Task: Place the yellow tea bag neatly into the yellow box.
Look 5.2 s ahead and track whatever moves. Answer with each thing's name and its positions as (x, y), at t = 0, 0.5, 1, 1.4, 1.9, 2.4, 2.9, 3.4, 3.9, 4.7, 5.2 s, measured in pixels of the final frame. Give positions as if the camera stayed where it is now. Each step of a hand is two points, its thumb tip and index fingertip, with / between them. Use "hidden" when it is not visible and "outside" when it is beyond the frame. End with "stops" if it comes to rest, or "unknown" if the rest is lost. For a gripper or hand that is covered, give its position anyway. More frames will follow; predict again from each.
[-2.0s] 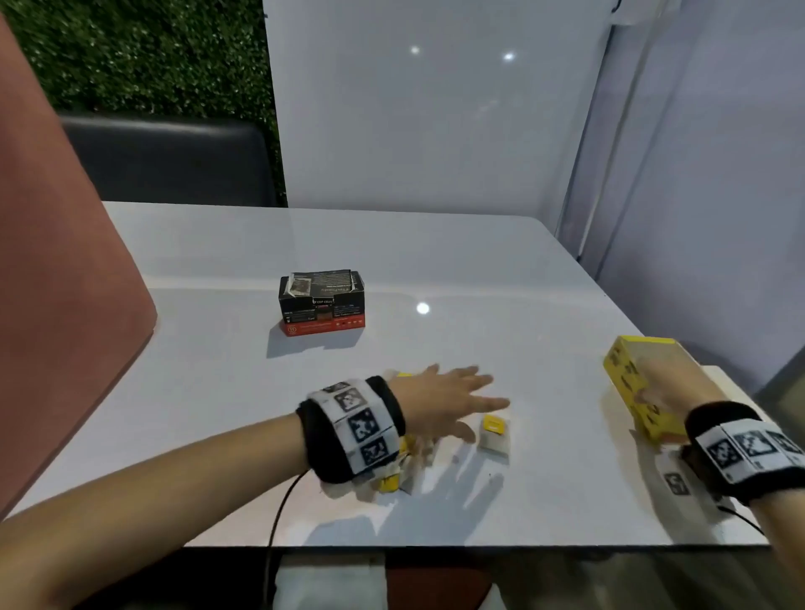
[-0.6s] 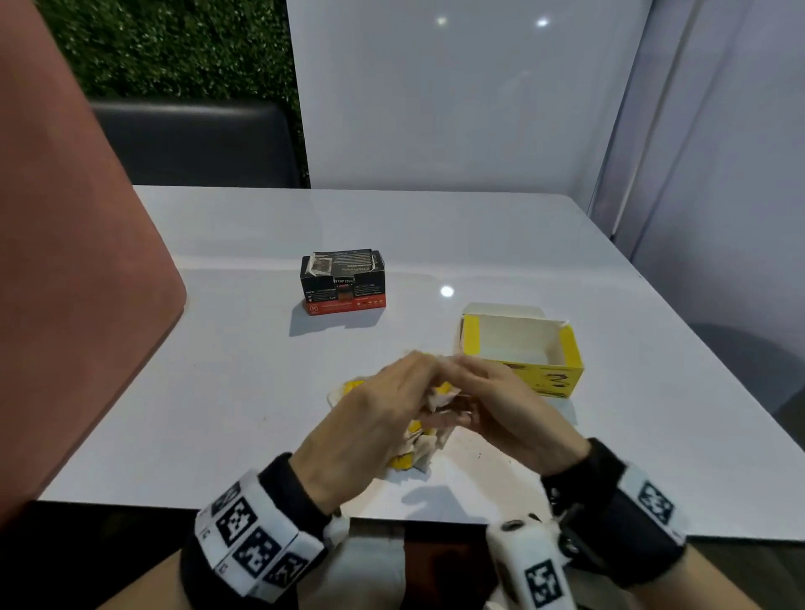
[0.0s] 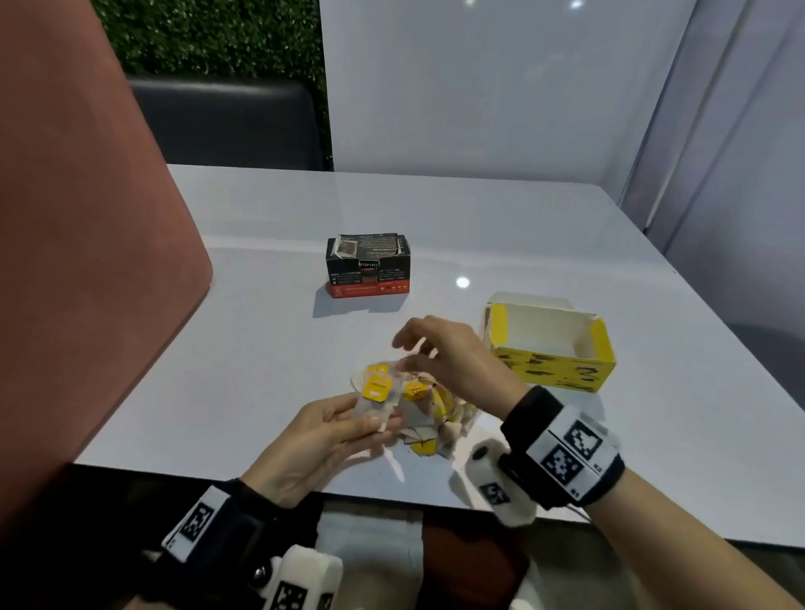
loose pile of yellow tea bags: (428, 418) (419, 400) (437, 410) stops
stack of yellow-tagged tea bags: (377, 390) (362, 378) (395, 347) (408, 352) (389, 343) (399, 327) (396, 321) (408, 350) (400, 344) stops
left hand: (386, 422)/(396, 402) (374, 386)/(388, 376) (403, 352)/(422, 356) (408, 331)/(426, 338) (397, 353)/(416, 346) (404, 337)/(420, 333) (402, 323)/(427, 319) (415, 365)/(433, 361) (409, 359)/(417, 352) (395, 344)/(425, 340) (389, 340)/(421, 330)
right hand: (397, 361)/(394, 348) (420, 413)/(407, 380) (451, 310)/(439, 304) (429, 332)/(412, 310) (462, 347)/(456, 351) (454, 319)/(458, 324) (451, 326)/(454, 328) (458, 325)/(462, 318) (431, 318)/(435, 303) (418, 338)/(432, 332) (405, 328)/(415, 312)

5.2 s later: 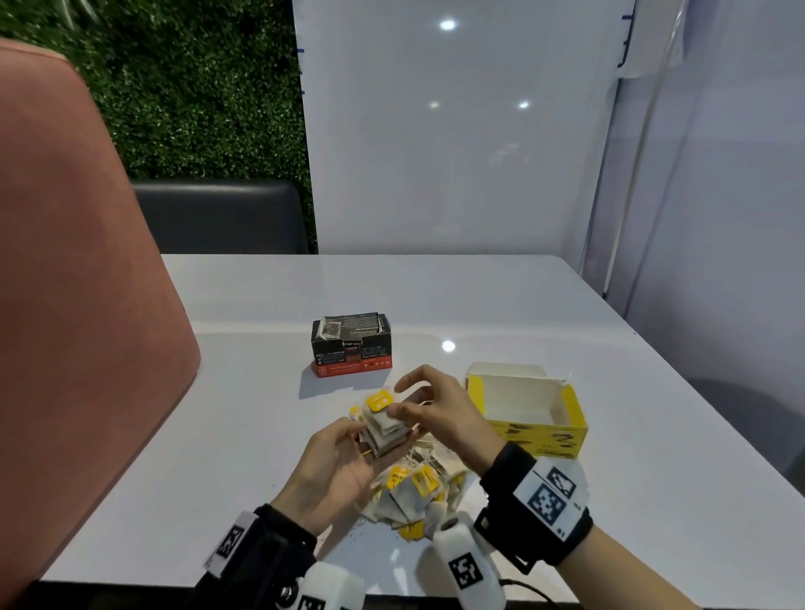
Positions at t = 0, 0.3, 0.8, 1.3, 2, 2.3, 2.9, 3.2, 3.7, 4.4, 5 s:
stack of yellow-tagged tea bags: (382, 423) (383, 426) (381, 410) (384, 419) (379, 423) (379, 427) (391, 416) (441, 385) (507, 400) (491, 409) (485, 407)
left hand: (371, 421)/(402, 409) (374, 422)/(403, 409) (359, 406)/(395, 411) (377, 410)/(408, 419) (375, 422)/(404, 420) (365, 406)/(401, 408) (393, 430)/(412, 431) (437, 402)/(430, 387) (510, 408)/(471, 350) (459, 402)/(467, 393) (448, 379)/(438, 355)
right hand: (387, 407)/(396, 390) (385, 413)/(394, 403) (392, 398)/(399, 401) (382, 410)/(392, 407) (387, 419)/(380, 412) (383, 418)/(387, 418) (402, 410)/(396, 373) (441, 392)/(431, 379) (512, 403)/(498, 400) (506, 420)/(483, 405) (510, 412)/(487, 403)

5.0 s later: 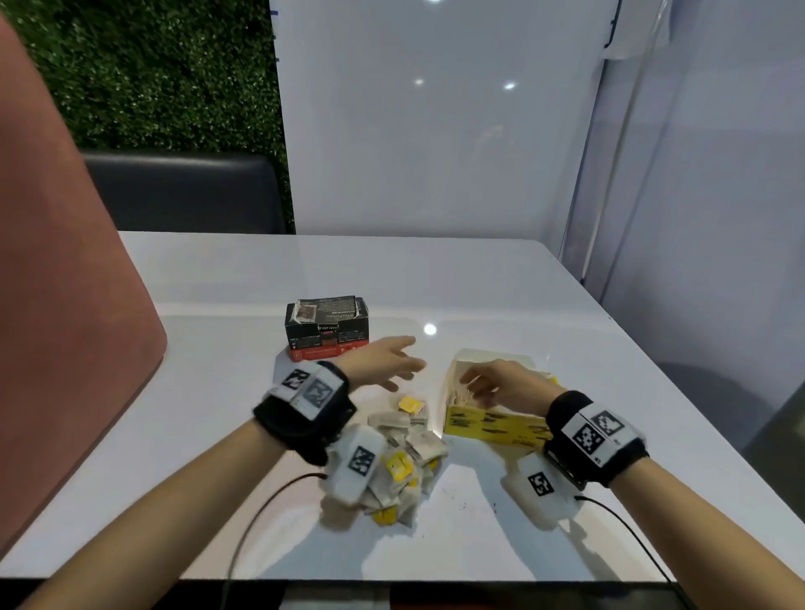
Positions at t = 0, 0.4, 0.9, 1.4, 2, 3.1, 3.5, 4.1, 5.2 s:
stack of yellow-tagged tea bags: hidden hidden (410, 413) (389, 393) (388, 399) (383, 385) (406, 375) (387, 399) (385, 395)
left hand: (424, 364)/(415, 339) (395, 462)/(372, 447) (379, 442)/(378, 428) (360, 392)/(371, 390) (354, 404)/(361, 403) (367, 372)/(374, 362) (357, 353)/(364, 354) (380, 418)/(394, 397) (372, 390)/(399, 395)
right hand: (487, 396)/(464, 387) (433, 443)/(413, 417) (421, 427)/(418, 399) (418, 394)/(405, 379) (414, 397)/(413, 389) (391, 403)/(383, 397) (407, 391)/(396, 388) (387, 404)/(384, 400) (383, 386)/(396, 375)

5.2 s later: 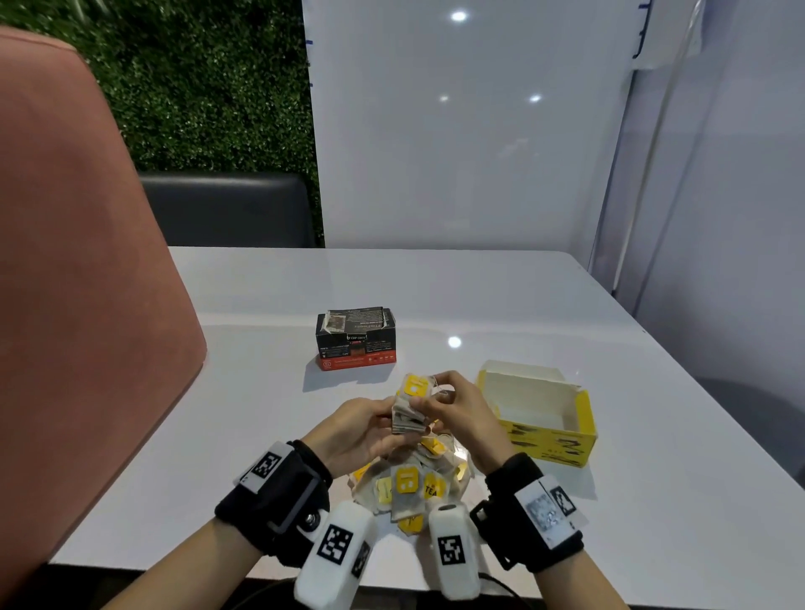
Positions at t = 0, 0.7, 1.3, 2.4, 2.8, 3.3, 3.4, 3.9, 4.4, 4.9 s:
stack of yellow-tagged tea bags: (413, 404) (403, 418) (405, 416) (513, 358) (490, 393) (489, 403) stops
left hand: (400, 399)/(426, 404) (395, 401)/(417, 407) (396, 400)/(421, 411) (494, 365)/(464, 335) (475, 403)/(476, 397) (463, 404)/(468, 400) (464, 406)/(469, 402) (448, 394)/(440, 369) (403, 481)/(406, 451) (385, 459)/(382, 449)
right hand: (410, 395)/(422, 384) (402, 413)/(403, 396) (416, 411)/(406, 403) (520, 353)/(507, 347) (492, 390)/(483, 386) (522, 392)/(511, 392) (512, 415)/(510, 411) (505, 398)/(493, 376) (441, 457)/(446, 447) (416, 433)/(413, 418)

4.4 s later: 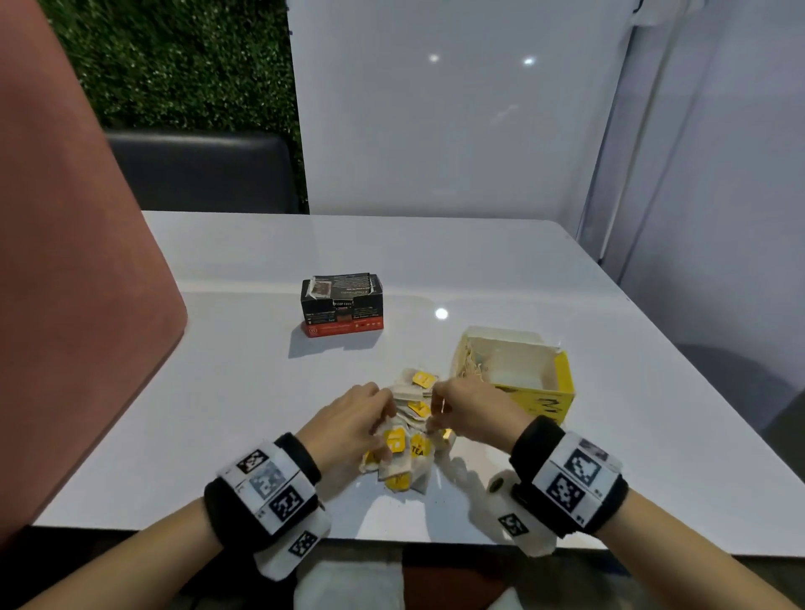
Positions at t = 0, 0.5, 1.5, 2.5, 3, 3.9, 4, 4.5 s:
stack of yellow-tagged tea bags: hidden (375, 414) (386, 353) (387, 355) (413, 346) (389, 360) (394, 359) (382, 386)
left hand: (390, 442)/(392, 414) (372, 421)/(369, 411) (387, 381)/(392, 370) (365, 346)/(362, 348) (360, 358)/(369, 349) (373, 357)/(380, 370) (370, 372)/(378, 367) (372, 390)/(365, 393)
right hand: (427, 419)/(433, 410) (403, 397)/(400, 383) (406, 331)/(403, 329) (394, 362)/(393, 359) (421, 352)/(413, 347) (396, 369)/(389, 352) (404, 367)/(395, 361) (383, 393)/(384, 383)

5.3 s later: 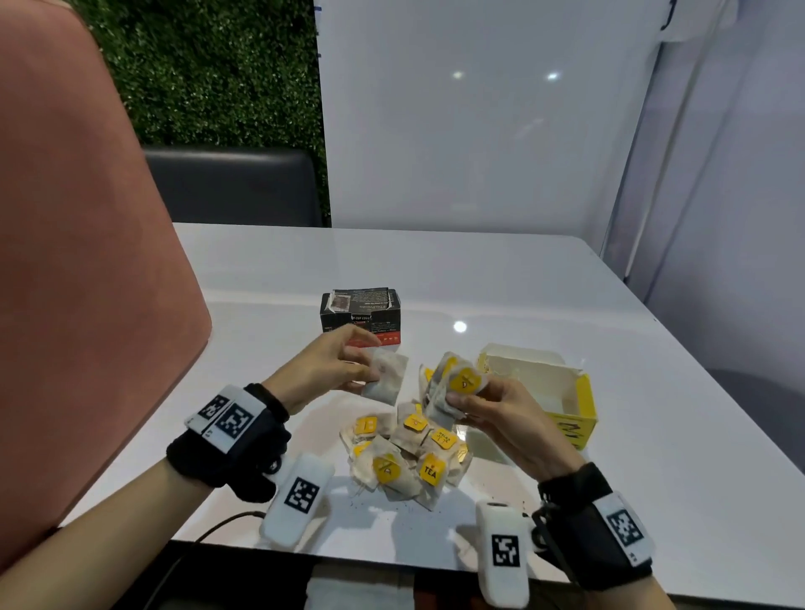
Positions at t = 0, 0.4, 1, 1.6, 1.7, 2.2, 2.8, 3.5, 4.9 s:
stack of yellow-tagged tea bags: (449, 385) (440, 378) (404, 388) (405, 391) (404, 391) (407, 384) (403, 396) (403, 395) (478, 339)
left hand: (374, 372)/(381, 349) (377, 362)/(390, 372) (392, 361)/(435, 378) (386, 357)/(436, 379) (386, 358)/(436, 377) (390, 361)/(433, 377) (399, 368)/(438, 387) (400, 365)/(440, 388) (481, 366)/(447, 274)
right hand: (450, 400)/(439, 393) (440, 389)/(428, 383) (400, 384)/(407, 394) (400, 385)/(404, 379) (400, 382)/(409, 369) (416, 363)/(417, 355) (410, 393)/(406, 384) (405, 393)/(406, 381) (477, 353)/(467, 334)

